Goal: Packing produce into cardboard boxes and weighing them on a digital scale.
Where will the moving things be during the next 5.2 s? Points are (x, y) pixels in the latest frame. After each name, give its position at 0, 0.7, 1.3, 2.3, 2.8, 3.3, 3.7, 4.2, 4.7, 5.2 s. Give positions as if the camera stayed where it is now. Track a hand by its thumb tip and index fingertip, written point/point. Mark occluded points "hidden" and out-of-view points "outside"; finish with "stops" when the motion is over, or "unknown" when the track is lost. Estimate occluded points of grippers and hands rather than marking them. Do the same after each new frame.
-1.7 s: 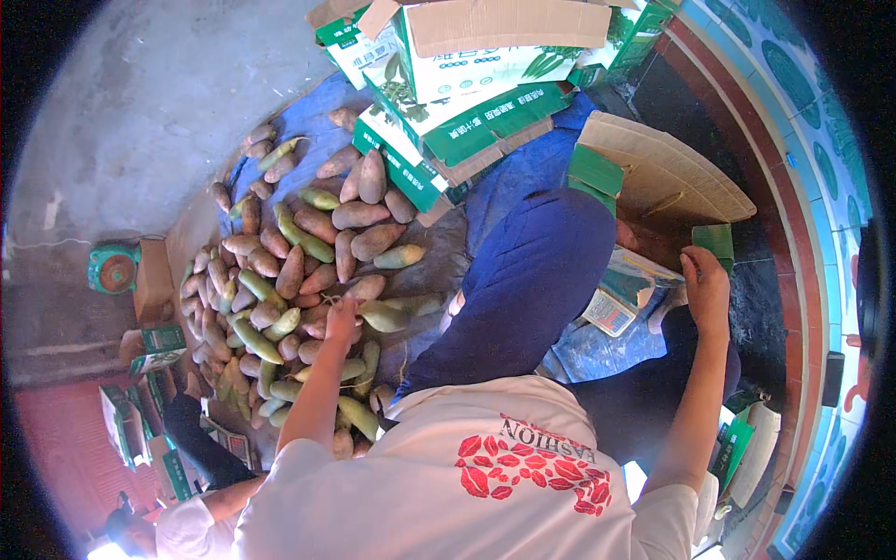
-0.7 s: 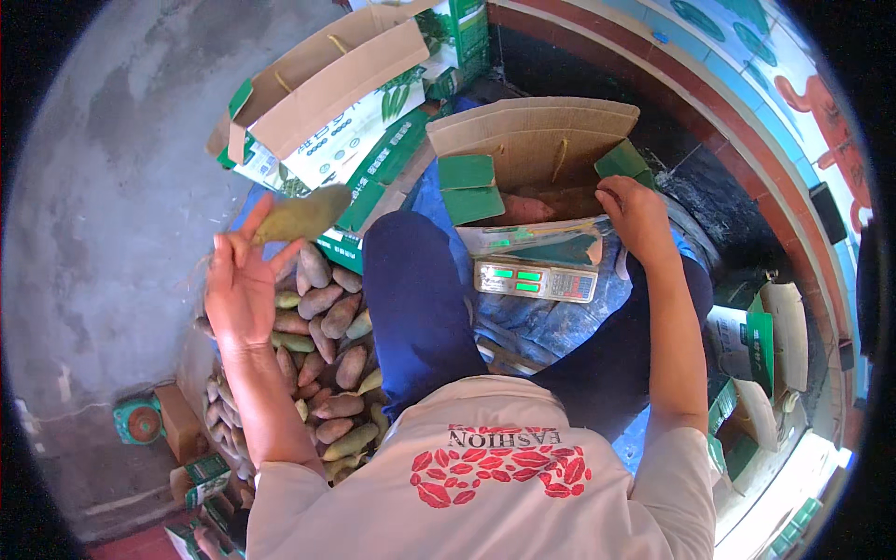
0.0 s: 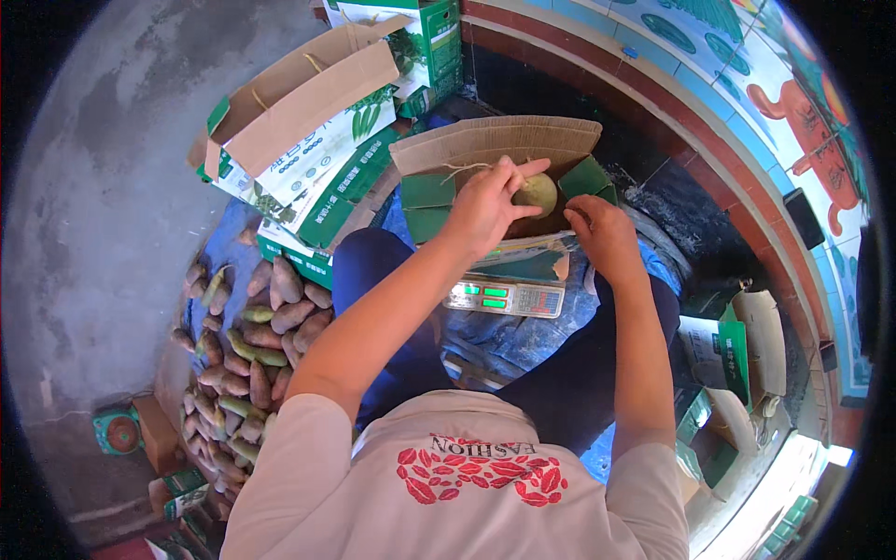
yellow-green radish: (536, 195) (505, 212) stops
large reddish-brown sweet potato: hidden hidden hidden hidden hidden (410, 466) (411, 468) (383, 419) (340, 366) (361, 362)
open green and white cardboard box: (504, 193) (496, 196) (510, 198) (518, 181) (506, 183) (517, 179) (516, 180) (513, 184) (504, 187) (503, 186)
left hand: (506, 156)/(513, 190) (321, 261)/(328, 259) (384, 447)/(378, 444) (403, 452)/(402, 447) (402, 459)/(398, 453) (410, 463)/(395, 446) (414, 468)/(398, 446) (387, 427)/(370, 401) (355, 381)/(330, 358) (374, 374)/(348, 353)
right hand: (574, 215)/(575, 209) (561, 214)/(562, 209) (570, 211)/(571, 205) (576, 209)/(578, 205) (564, 211)/(566, 208) (575, 214)/(578, 208) (574, 212)/(576, 208) (567, 212)/(569, 209) (559, 215)/(561, 212) (557, 223)/(558, 219)

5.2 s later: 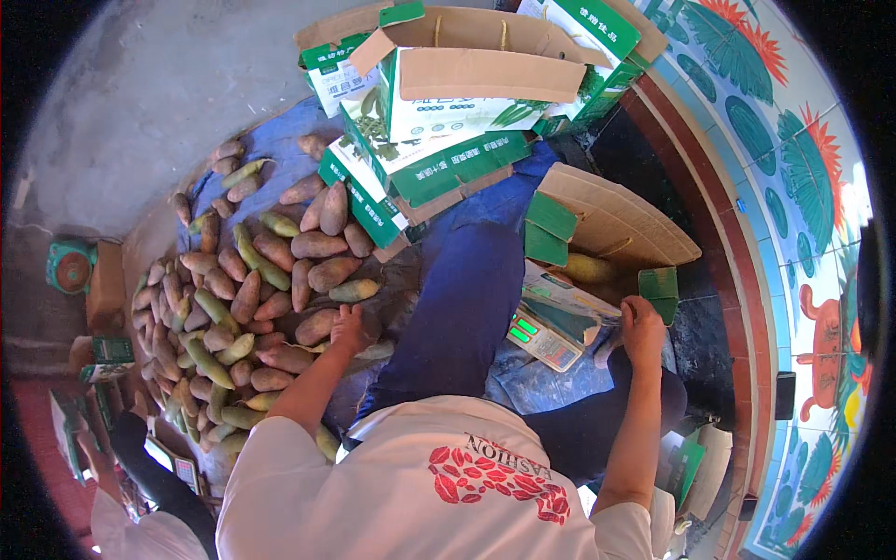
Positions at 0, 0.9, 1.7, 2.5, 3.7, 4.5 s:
large reddish-brown sweet potato: (368, 325) (357, 324) (355, 320) (350, 321) (347, 316) (567, 240)
left hand: (376, 342)/(359, 309) (365, 345)/(350, 304) (368, 339)/(351, 302) (361, 330)/(339, 304) (361, 328)/(340, 305) (544, 268)/(537, 195)
right hand: (630, 304)/(631, 301) (649, 308)/(650, 305) (649, 310)/(650, 309) (645, 308)/(646, 306) (643, 309)/(644, 308) (659, 311)/(660, 311)

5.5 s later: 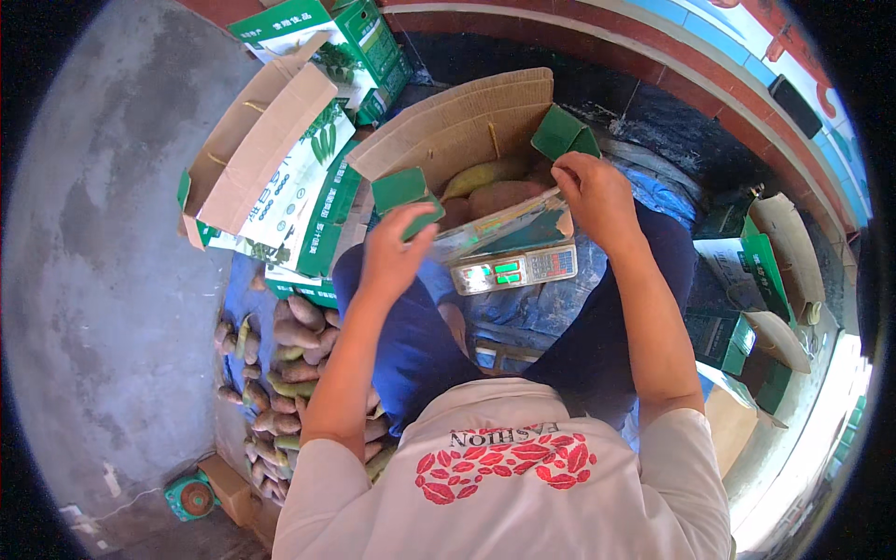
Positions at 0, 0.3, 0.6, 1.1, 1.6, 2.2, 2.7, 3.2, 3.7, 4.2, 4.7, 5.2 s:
long green radish: hidden hidden hidden hidden hidden hidden hidden (411, 401) (381, 393) (353, 379) (373, 380) (371, 378)
open green and white cardboard box: (476, 165) (468, 170) (465, 172) (466, 176) (465, 176) (464, 177) (464, 177) (468, 183) (470, 179) (472, 177) (465, 178) (470, 183)
left hand: (432, 231)/(430, 212) (331, 287)/(329, 277) (362, 337)/(358, 330) unknown

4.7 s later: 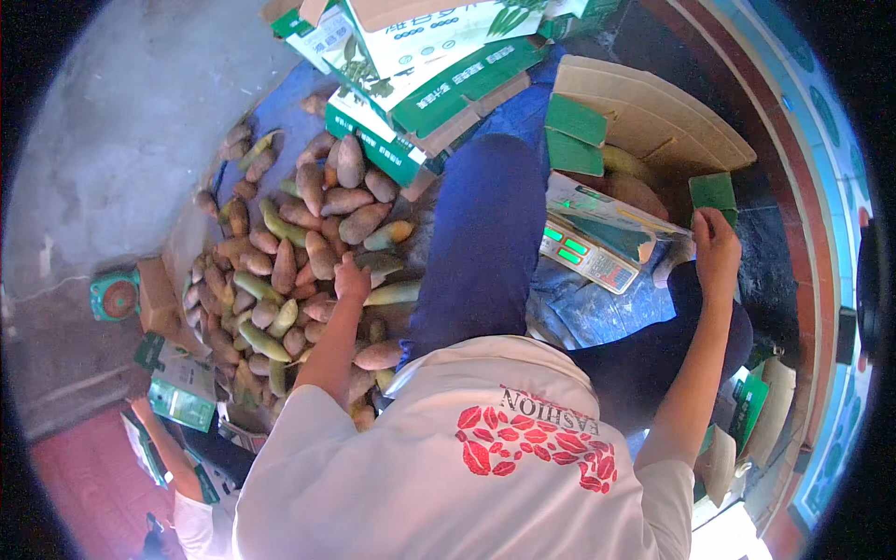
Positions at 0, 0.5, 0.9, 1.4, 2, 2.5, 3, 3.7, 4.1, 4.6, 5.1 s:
long green radish: (378, 263) (375, 259) (373, 256) (368, 260) (363, 260) (359, 268) (353, 272) (379, 256) hidden hidden hidden
open green and white cardboard box: (641, 161) (645, 170) (649, 168) (651, 164) (643, 161) (647, 163) (660, 168) (658, 176) (658, 176) (668, 166) (640, 150)
left hand: (370, 270)/(352, 255) (385, 271)/(375, 250) (377, 275)/(366, 255) (362, 273)/(345, 251) (358, 270)/(335, 247) (356, 284)/(336, 265) (359, 285)/(341, 262) (384, 266)/(377, 251) (394, 202)/(393, 186) (526, 137)/(537, 114) (530, 167)/(561, 154)
right hand: (703, 216)/(704, 212) (699, 201)/(699, 200) (695, 197)/(695, 198) (696, 211)/(697, 210) (689, 206)/(689, 206) (690, 207)/(692, 206) (700, 217)/(702, 213) (770, 281)/(773, 274) (767, 318)/(767, 314) (736, 231)/(736, 228) (708, 127)/(723, 107)

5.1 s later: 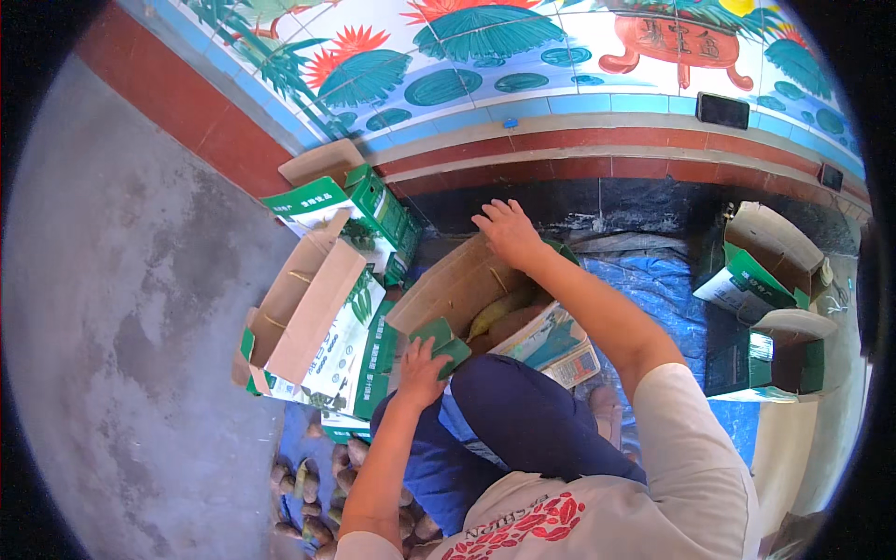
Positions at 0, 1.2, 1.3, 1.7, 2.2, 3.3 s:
open green and white cardboard box: (487, 301) (559, 301) (606, 309) (694, 352) stops
open green and white cardboard carton: (770, 357) (770, 357) (770, 357) (770, 357) (770, 357) (729, 186)
left hand: (446, 383)/(453, 359) (481, 332)/(481, 331) (521, 318)/(518, 319) (586, 296)/(597, 291) (506, 314)/(511, 307) (465, 311)/(464, 304)
right hand: (494, 237)/(482, 215) (622, 262)/(630, 263) (676, 284)/(685, 289) (736, 374)/(741, 380) (783, 406)/(784, 393) (826, 174)/(824, 144)

